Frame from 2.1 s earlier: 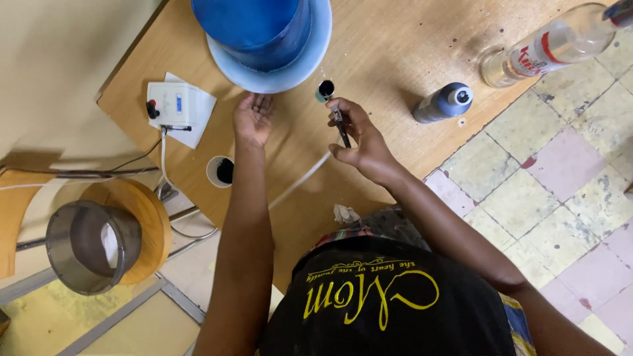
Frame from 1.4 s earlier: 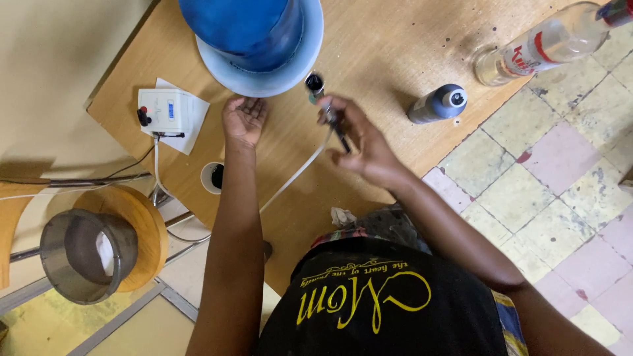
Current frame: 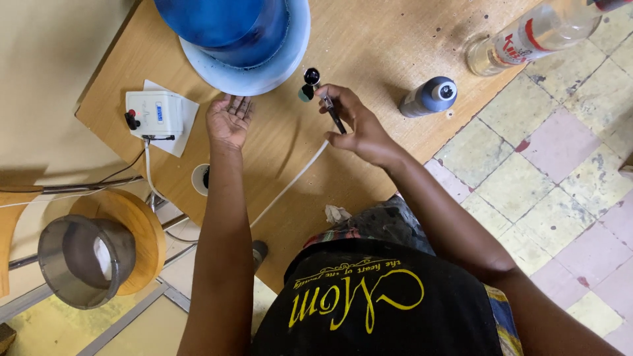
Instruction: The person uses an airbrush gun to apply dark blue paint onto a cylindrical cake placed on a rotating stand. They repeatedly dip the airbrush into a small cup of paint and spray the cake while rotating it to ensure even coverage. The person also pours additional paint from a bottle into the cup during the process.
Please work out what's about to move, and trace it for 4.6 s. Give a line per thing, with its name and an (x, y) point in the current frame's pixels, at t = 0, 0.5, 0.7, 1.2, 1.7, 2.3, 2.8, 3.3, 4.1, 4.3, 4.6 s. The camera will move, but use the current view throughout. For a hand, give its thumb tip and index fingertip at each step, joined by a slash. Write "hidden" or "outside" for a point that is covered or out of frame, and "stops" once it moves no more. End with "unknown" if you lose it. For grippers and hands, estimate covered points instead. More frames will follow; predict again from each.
metal airbrush gun: (326, 102) (318, 116) (300, 137) (309, 118) (303, 128) (278, 146) (291, 138) (302, 123) (301, 118) (310, 103) (301, 125)
blue cake on pale turntable: (235, 33) (237, 17) (237, 17) (237, 17) (232, 20) (224, 27) stops
left hand: (227, 100)/(229, 93) (212, 96)/(204, 97) (90, 34)/(57, 57) (149, 31)/(158, 44) (187, 79)/(220, 83) (228, 90)/(258, 85) (220, 88)/(250, 91) (212, 89)/(243, 86) (201, 91)/(233, 88) (197, 90)/(227, 87) (204, 88)/(233, 86)
right hand: (324, 139)/(318, 90) (322, 158)/(309, 108) (311, 170)/(291, 126) (312, 155)/(301, 103) (312, 172)/(298, 120) (287, 182)/(270, 131) (298, 170)/(285, 127) (305, 155)/(295, 112) (306, 159)/(293, 106) (311, 144)/(298, 90) (307, 163)/(291, 113)

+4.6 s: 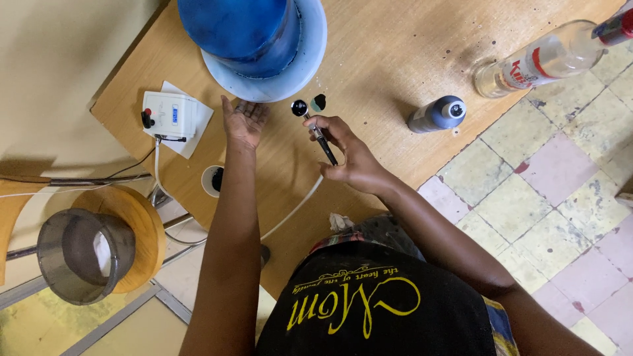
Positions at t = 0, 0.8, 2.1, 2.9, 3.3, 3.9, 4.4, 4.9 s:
metal airbrush gun: (316, 133) (325, 121) (307, 148) (311, 145) (325, 130) (313, 146) (318, 140) (322, 137)
left hand: (219, 93)/(247, 92) (234, 99)/(261, 97) (225, 103)/(253, 99) (228, 100)/(256, 96) (246, 98)/(276, 96) (223, 100)/(252, 97) (240, 101)/(268, 97) (223, 101)/(253, 97)
right hand: (320, 169)/(309, 121) (325, 155)/(318, 111) (313, 178)/(303, 135) (316, 182)/(308, 133) (324, 163)/(319, 122) (318, 175)/(310, 132) (322, 172)/(315, 127) (323, 170)/(315, 127)

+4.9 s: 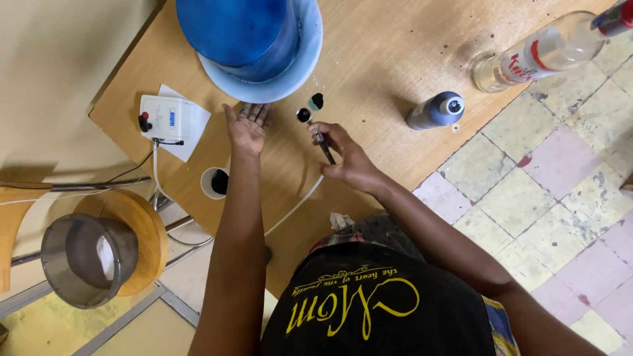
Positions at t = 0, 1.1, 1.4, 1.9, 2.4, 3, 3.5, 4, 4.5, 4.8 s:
metal airbrush gun: (318, 137) (318, 122) (325, 56) (265, 75) (258, 72) (219, 66) (205, 68) (219, 12) (231, 87) (212, 90)
blue cake on pale turntable: (249, 42) (237, 40) (207, 54) (202, 49) (174, 60) (165, 65) (145, 69) (151, 64) (156, 63) (158, 60)
left hand: (220, 103)/(250, 98) (265, 114)/(282, 97) (296, 93)/(303, 96) (252, 92)/(255, 92) (263, 95)/(263, 93) (262, 96)/(260, 94) (250, 95)/(252, 93) (243, 93)/(244, 94) (270, 98)/(270, 96) (288, 99)/(290, 95)
right hand: (320, 170)/(311, 127) (320, 165)/(313, 107) (340, 96)/(330, 45) (287, 101)/(280, 57) (269, 99)/(273, 55) (225, 86)/(234, 46) (203, 78)/(215, 47) (217, 26)/outside (229, 100)/(241, 67) (214, 112)/(226, 74)

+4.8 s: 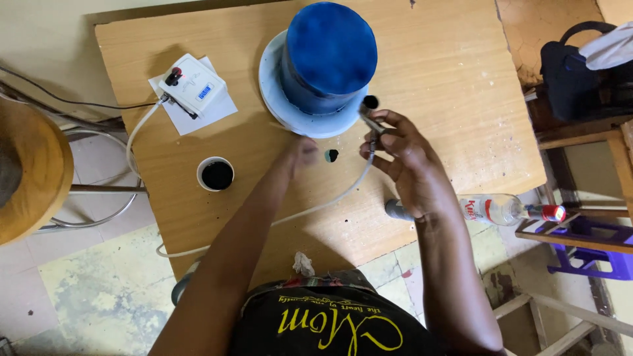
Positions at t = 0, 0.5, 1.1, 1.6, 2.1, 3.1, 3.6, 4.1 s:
metal airbrush gun: (372, 122) (378, 102) (368, 126) (376, 95) (368, 93) (384, 221) (392, 246) (409, 230)
left hand: (311, 141)/(310, 138) (296, 125)/(290, 122) (287, 118)/(284, 115) (311, 143)/(310, 140) (288, 120)/(286, 118) (279, 118)/(276, 118) (308, 139)/(308, 140) (285, 126)/(282, 125)
right hand: (386, 141)/(374, 115) (389, 122)/(377, 98) (381, 142)/(369, 118) (387, 108)/(378, 89) (382, 105)/(371, 87) (369, 246)/(391, 208) (377, 270)/(399, 229) (398, 256)/(407, 217)

